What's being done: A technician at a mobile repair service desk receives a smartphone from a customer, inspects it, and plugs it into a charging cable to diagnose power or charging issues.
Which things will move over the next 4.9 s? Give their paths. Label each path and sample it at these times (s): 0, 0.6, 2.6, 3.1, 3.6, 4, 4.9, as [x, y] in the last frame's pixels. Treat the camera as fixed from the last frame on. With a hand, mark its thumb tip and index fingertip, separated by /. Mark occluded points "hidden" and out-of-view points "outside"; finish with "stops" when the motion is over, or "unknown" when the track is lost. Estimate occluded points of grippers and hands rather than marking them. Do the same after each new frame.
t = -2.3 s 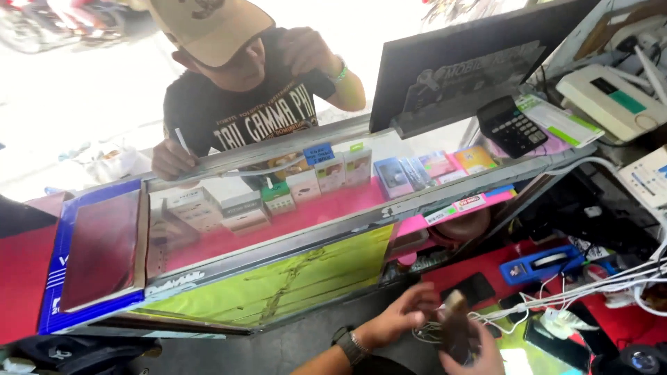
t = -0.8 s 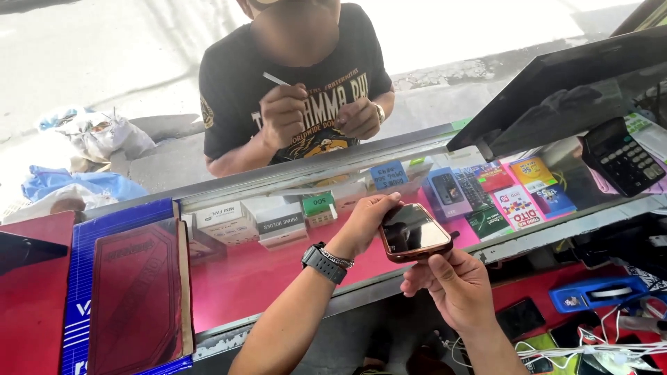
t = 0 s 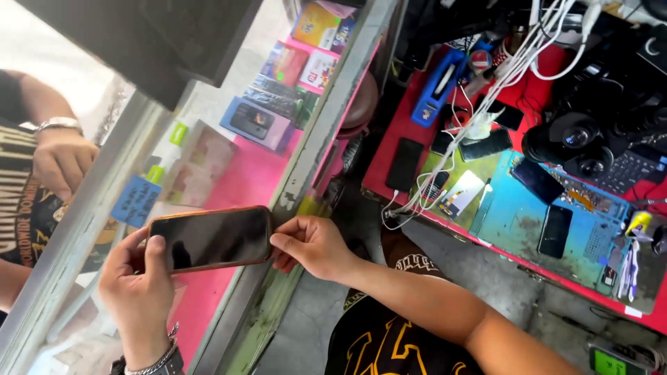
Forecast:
black smartphone with orange-brown case: [211, 239] [226, 224] [112, 347] outside outside outside outside
left hand: [153, 241]/[147, 229] [156, 242]/[148, 232] [116, 187]/[129, 169] outside [2, 25]/outside [123, 206]/[131, 202] [92, 337]/outside
right hand: [276, 239]/[274, 242] [433, 198]/[429, 198] unknown

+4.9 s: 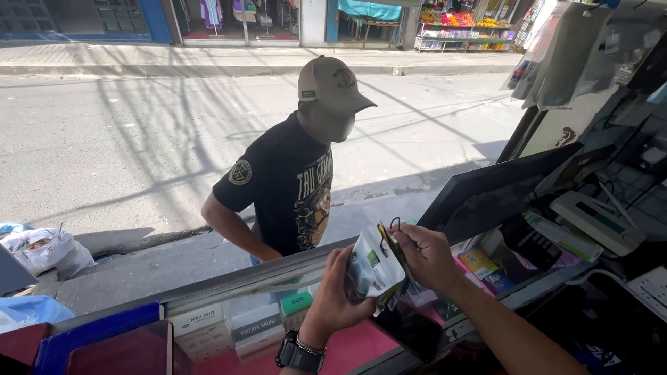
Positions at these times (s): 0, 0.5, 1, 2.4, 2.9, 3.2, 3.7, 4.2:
bunch of earphone packets on a hook: [384, 269] [381, 262] [468, 69] hidden hidden hidden hidden hidden
white plastic earphone packet with green label: [373, 266] [328, 242] [351, 245] [413, 282] [404, 275] [401, 275] [405, 277] [397, 274]
left hand: [376, 296]/[359, 246] [325, 261]/[316, 240] [349, 259]/[339, 245] [393, 326]/[391, 276] [407, 312]/[396, 309] [404, 307]/[397, 308] [392, 308]/[390, 320] [373, 305]/[371, 315]
right hand: [397, 235]/[388, 230] [415, 216]/[403, 210] outside/[521, 32] [416, 308]/[419, 316] [392, 324]/[401, 328] [394, 324]/[402, 326] [393, 310]/[393, 310] [411, 299]/[410, 303]

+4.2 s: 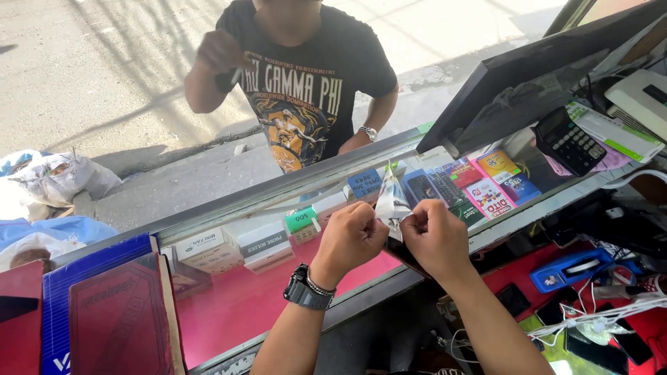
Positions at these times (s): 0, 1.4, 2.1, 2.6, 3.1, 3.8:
black smartphone with orange-brown case: [402, 252] [402, 252] [402, 252] [423, 242] [424, 246] [406, 250]
white plastic earphone packet with green label: [391, 202] [362, 206] [320, 230] stops
black wired earphones: hidden [415, 229] [446, 279] [456, 300] [446, 299] [433, 328]
left hand: [372, 223]/[369, 234] [322, 187]/[328, 207] [351, 216]/[347, 196] [391, 271]/[397, 215] [390, 280]/[400, 226] [382, 276]/[385, 207]
right hand: [415, 214]/[414, 219] [445, 231]/[431, 228] [456, 253]/[445, 252] [457, 274]/[452, 276] [444, 269]/[437, 262] [434, 296]/[430, 296]

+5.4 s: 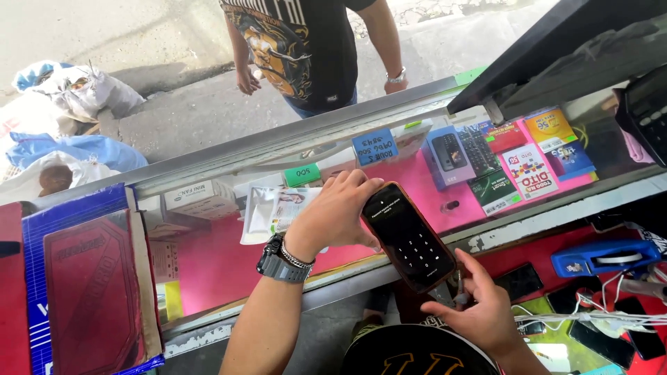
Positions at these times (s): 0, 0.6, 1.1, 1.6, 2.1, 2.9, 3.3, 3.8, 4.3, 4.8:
black smartphone with orange-brown case: [409, 236] [413, 202] [367, 171] stops
black wired earphones: [460, 295] [474, 243] [465, 207] [442, 223] [400, 216] [403, 235] [405, 226] [398, 225] [387, 205] [398, 215]
left hand: [380, 252]/[384, 183] [376, 231]/[384, 160] [345, 213]/[330, 149] [429, 243]/[430, 216] [412, 223]/[417, 215] [403, 236]/[408, 236] [400, 223]/[403, 222] [398, 221]/[397, 228] [395, 198]/[395, 200] [403, 204]/[405, 209]
right hand: [425, 306]/[457, 251] [456, 240]/[456, 217] [458, 198]/[456, 189] [458, 203]/[451, 178] [423, 222]/[423, 205] [429, 234]/[417, 233] [412, 222]/[408, 219] [412, 236]/[412, 231] [445, 231]/[446, 223] [422, 218]/[417, 200]

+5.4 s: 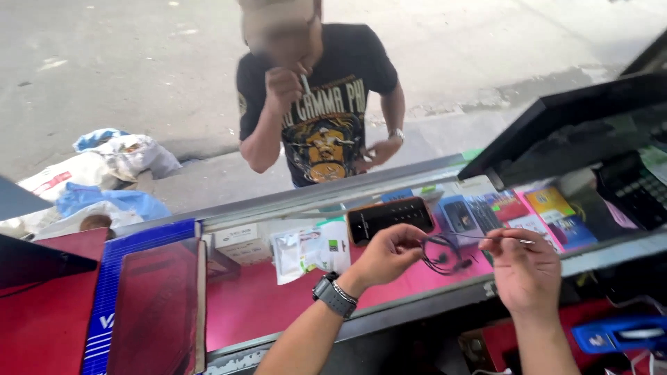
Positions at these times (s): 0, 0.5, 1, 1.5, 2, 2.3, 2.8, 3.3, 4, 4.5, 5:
black wired earphones: [444, 254] [426, 251] [424, 273] [436, 256] [426, 248] [424, 255] [428, 255] [430, 249] [428, 243] [430, 247] [429, 255]
left hand: [424, 250]/[428, 241] [415, 237]/[419, 230] [426, 262]/[435, 254] [427, 253]/[434, 249] [419, 242]/[427, 241] [420, 241]/[431, 246] [420, 250]/[418, 232] [421, 250]/[429, 244] [416, 234]/[425, 236] [418, 240]/[425, 240] [422, 244]/[429, 240]
right hand: [506, 244]/[506, 235] [437, 279]/[435, 272] [436, 256]/[427, 244] [466, 235]/[465, 232] [470, 249]/[471, 239] [439, 258]/[443, 237] [439, 250]/[435, 248] [449, 252]/[449, 229] [488, 242]/[484, 240] [457, 246]/[441, 245] [440, 257]/[437, 255]

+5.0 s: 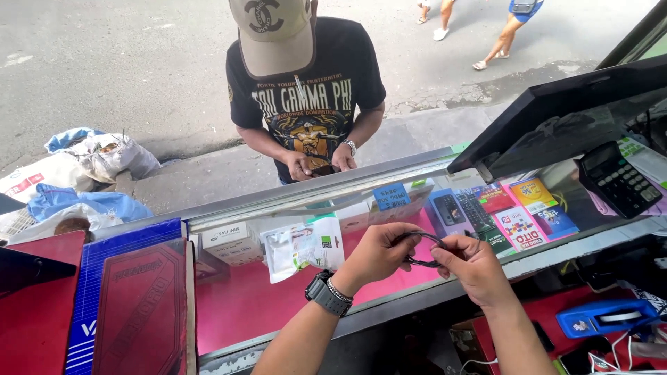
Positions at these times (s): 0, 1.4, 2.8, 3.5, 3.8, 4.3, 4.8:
black wired earphones: [423, 250] [445, 238] [430, 263] [428, 269] [437, 251] [443, 232] [423, 243]
left hand: [417, 239]/[423, 235] [414, 230]/[407, 241] [337, 193]/[359, 234] [382, 223]/[366, 237] [379, 249]/[383, 201] [425, 270]/[428, 245] [411, 236]/[415, 232]
right hand: [434, 252]/[431, 250] [458, 238]/[458, 234] [500, 280]/[476, 272] [623, 306]/[611, 289] [525, 263]/[530, 267] [466, 222]/[479, 220] [442, 238]/[447, 225]

